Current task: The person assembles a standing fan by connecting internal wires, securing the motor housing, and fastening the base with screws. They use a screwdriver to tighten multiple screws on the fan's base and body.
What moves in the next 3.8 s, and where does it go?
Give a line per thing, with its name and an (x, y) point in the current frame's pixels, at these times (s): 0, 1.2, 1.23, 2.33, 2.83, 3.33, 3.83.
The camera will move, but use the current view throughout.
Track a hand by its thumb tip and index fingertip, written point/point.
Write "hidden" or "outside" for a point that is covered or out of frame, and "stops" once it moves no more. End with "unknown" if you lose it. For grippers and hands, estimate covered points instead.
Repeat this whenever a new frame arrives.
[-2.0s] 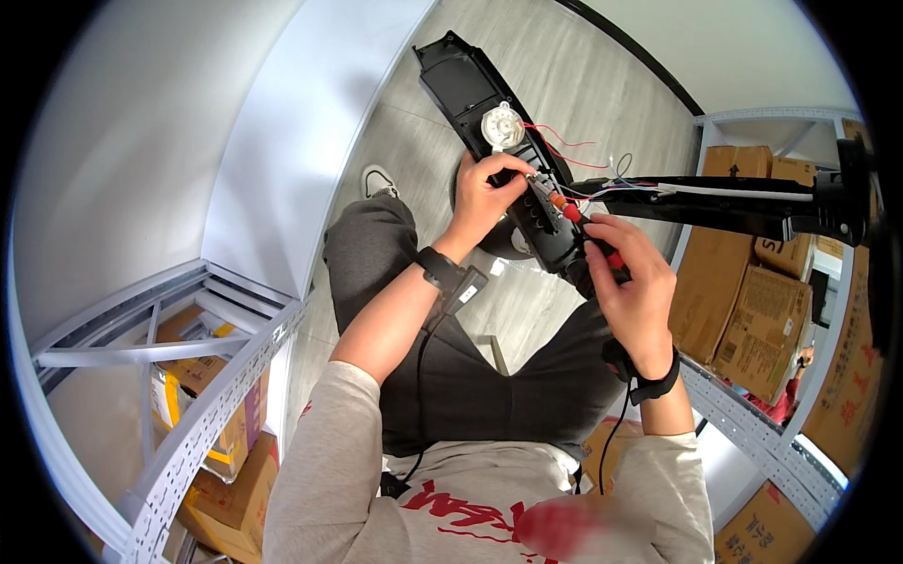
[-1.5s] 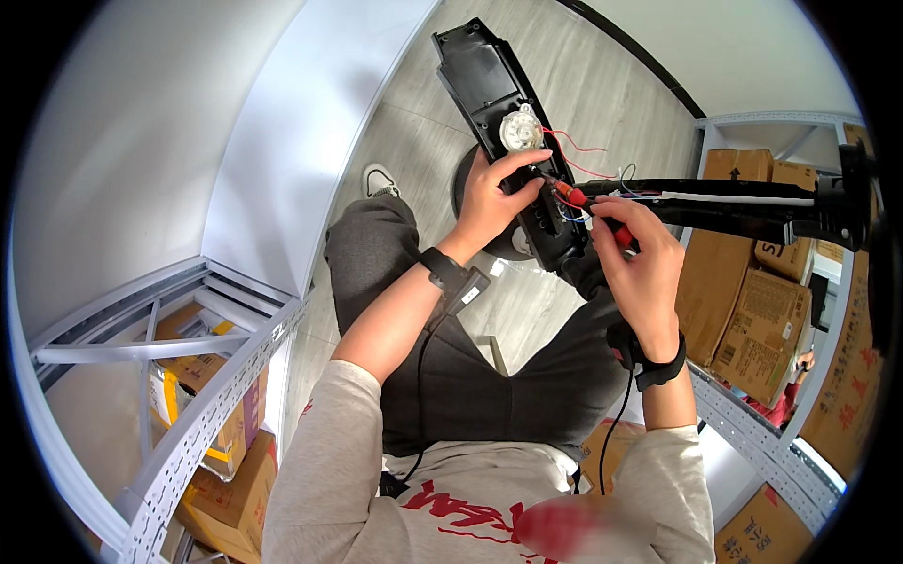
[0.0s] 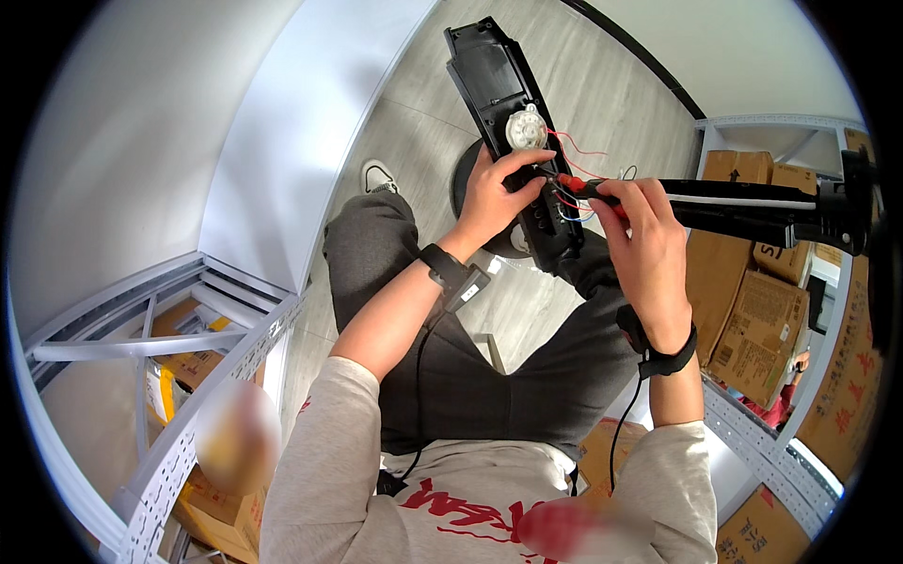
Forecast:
right hand: (598, 202)/(611, 183) (602, 212)/(613, 197) (601, 213)/(612, 197) (600, 206)/(612, 203) (597, 209)/(607, 213) (596, 210)/(607, 205) (592, 211)/(606, 201)

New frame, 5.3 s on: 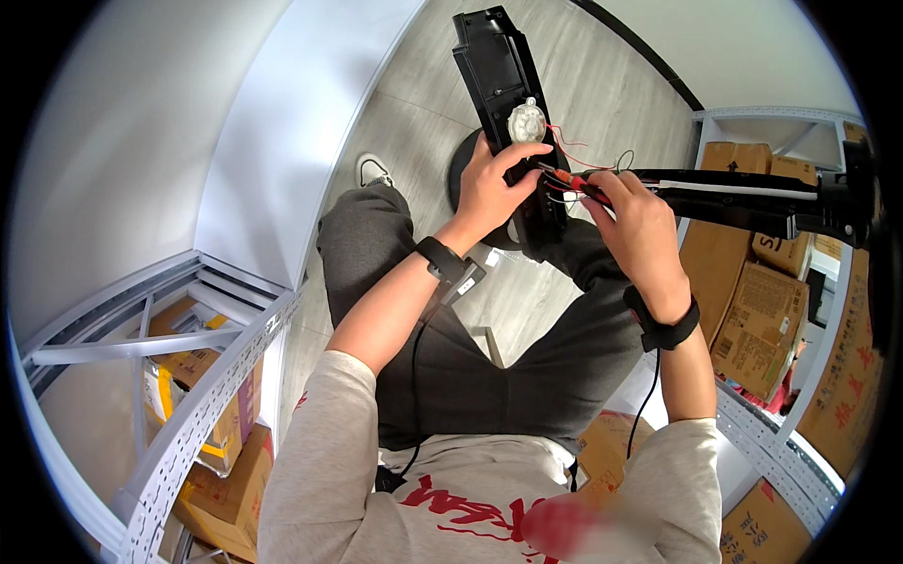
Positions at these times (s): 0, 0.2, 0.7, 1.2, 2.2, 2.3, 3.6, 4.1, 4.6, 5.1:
red and black screwdriver: (581, 186) (576, 188) (578, 189) (581, 186) (589, 197) (584, 195) (576, 201) (564, 206) (594, 160) (559, 109)
left hand: (535, 173)/(547, 147) (533, 174)/(546, 149) (534, 173)/(546, 149) (535, 175)/(549, 150) (523, 157)/(517, 121) (523, 159)/(517, 120) (535, 169)/(511, 127) (534, 169)/(513, 127) (539, 176)/(516, 126) (544, 178)/(515, 129)
right hand: (585, 193)/(598, 188) (583, 193)/(593, 194) (582, 201)/(590, 186) (583, 193)/(595, 182) (569, 214)/(596, 208) (561, 218)/(591, 209) (559, 227)/(583, 216) (561, 225)/(585, 217) (598, 188)/(615, 169) (580, 126)/(581, 112)

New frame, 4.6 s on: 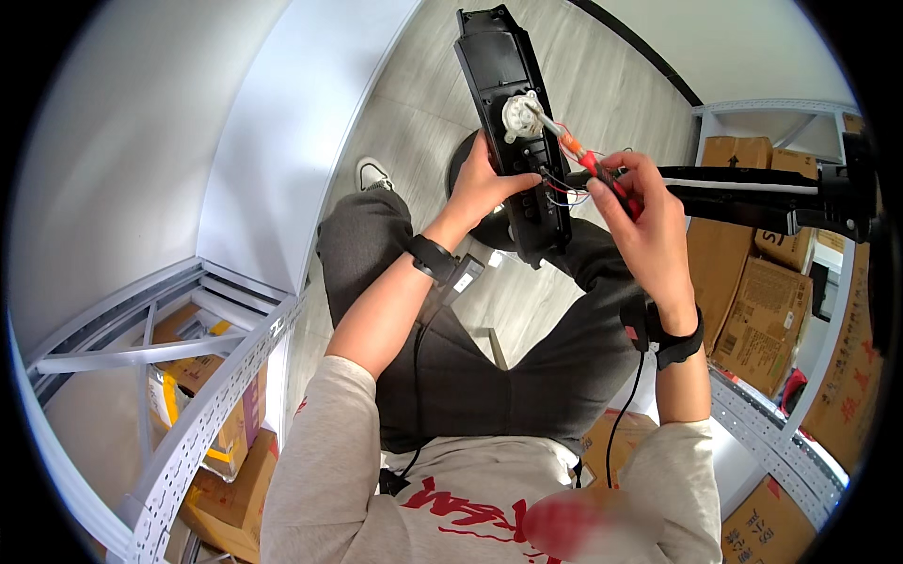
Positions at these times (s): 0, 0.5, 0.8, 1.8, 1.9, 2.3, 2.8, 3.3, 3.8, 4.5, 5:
red and black screwdriver: (588, 161) (552, 110) (555, 107) (588, 206) (587, 205) (588, 207) (588, 205) (581, 207) (579, 196) (605, 240) (595, 235)
black fan control panel cover: (519, 138) (519, 137) (522, 136) (522, 133) (521, 132) (523, 133) (518, 134) (519, 134) (517, 133) (505, 124) (505, 123)
left hand: (536, 178)/(511, 128) (541, 179)/(510, 131) (542, 182)/(512, 127) (535, 177)/(533, 158) (535, 176)/(533, 161) (536, 178)/(538, 165) (530, 176)/(530, 166) (529, 179)/(531, 167) (531, 177)/(531, 159) (528, 161)/(523, 142) (528, 162)/(522, 146)
right hand: (593, 189)/(610, 169) (573, 127)/(574, 112) (575, 124)/(575, 111) (607, 229)/(606, 212) (607, 229)/(606, 212) (607, 230)/(607, 213) (606, 228)/(608, 208) (600, 232)/(598, 209) (597, 217)/(599, 200) (621, 256)/(624, 244) (612, 252)/(614, 238)

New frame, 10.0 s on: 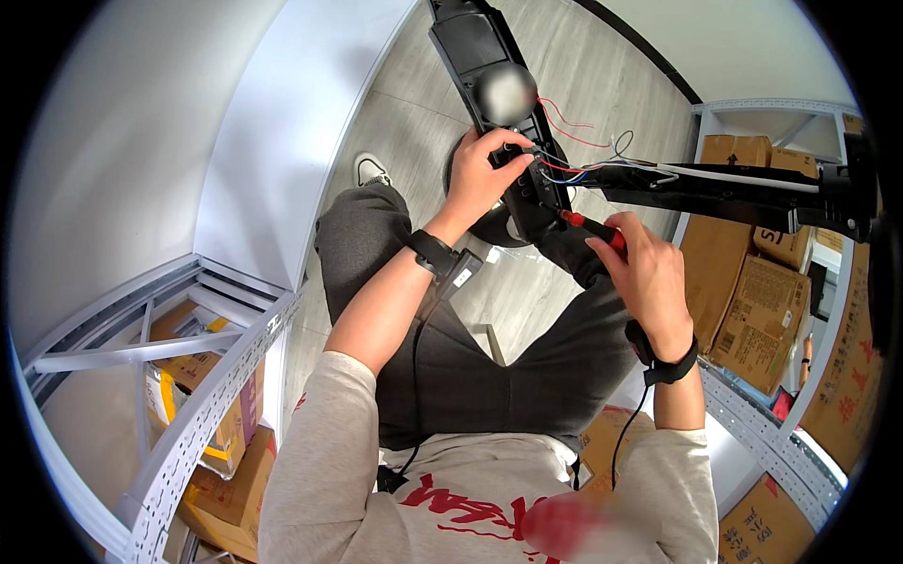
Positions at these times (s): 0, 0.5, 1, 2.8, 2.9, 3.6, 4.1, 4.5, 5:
red and black screwdriver: (583, 223) (584, 223) (579, 227) (746, 265) (756, 237) (714, 152) (679, 103) (691, 89) (656, 101)
black fan control panel cover: (506, 120) (507, 121) (509, 121) (523, 30) (551, 17) (598, 29) (592, 12) (617, 25) (609, 13)
black standing fan body with motor: (718, 190) (718, 190) (718, 190) (718, 190) (718, 190) (688, 134) (709, 186) stops
left hand: (528, 160)/(525, 144) (528, 158)/(524, 144) (528, 160)/(524, 144) (536, 109)/(451, 29) (559, 98)/(503, 15) (595, 99)/(566, 52) (602, 83)/(568, 38) (607, 97)/(577, 45) (610, 90)/(577, 42)
right hand: (598, 240)/(617, 231) (599, 238)/(618, 236) (591, 241)/(613, 240) (745, 288)/(738, 246) (748, 259)/(749, 224) (693, 103)/(678, 90) (653, 104)/(647, 100) (670, 80)/(659, 63) (623, 117)/(614, 111)

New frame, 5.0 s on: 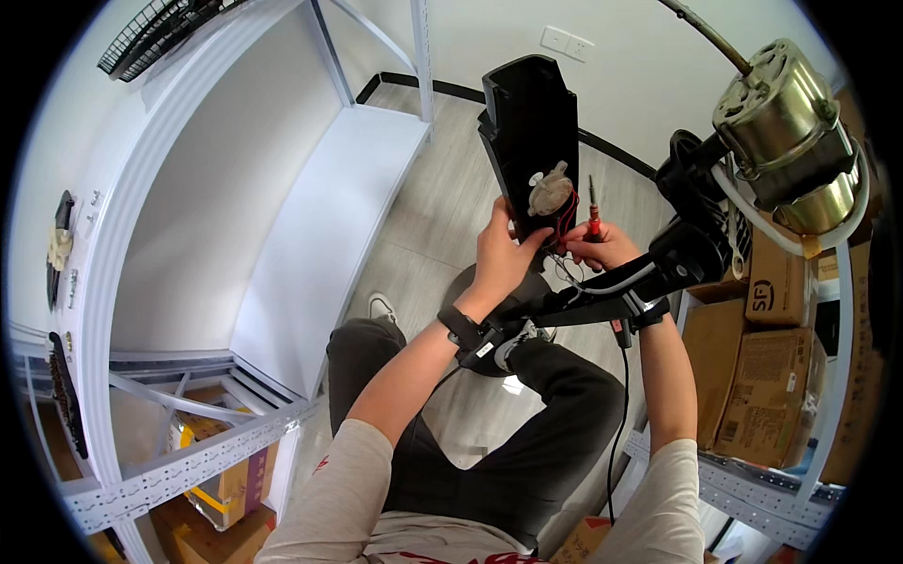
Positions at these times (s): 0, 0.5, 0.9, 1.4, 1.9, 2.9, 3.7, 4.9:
red and black screwdriver: (594, 226) (583, 228) (594, 223) (602, 214) (595, 228) (641, 309) (648, 313) (603, 256)
black fan control panel cover: (538, 164) (505, 158) (518, 160) (540, 149) (562, 147) (606, 240) (616, 254) (626, 256)
left hand: (546, 229)/(517, 196) (547, 223)/(506, 191) (545, 226)/(505, 189) (548, 216)/(513, 176) (563, 222)/(531, 178) (546, 284)/(554, 249) (550, 301)/(564, 262) (563, 315)/(575, 269)
right hand: (567, 247)/(561, 244) (561, 249)/(555, 242) (570, 239)/(561, 233) (575, 236)/(576, 209) (560, 252)/(565, 212) (663, 258)/(638, 238) (678, 284)/(662, 256) (606, 262)/(585, 255)

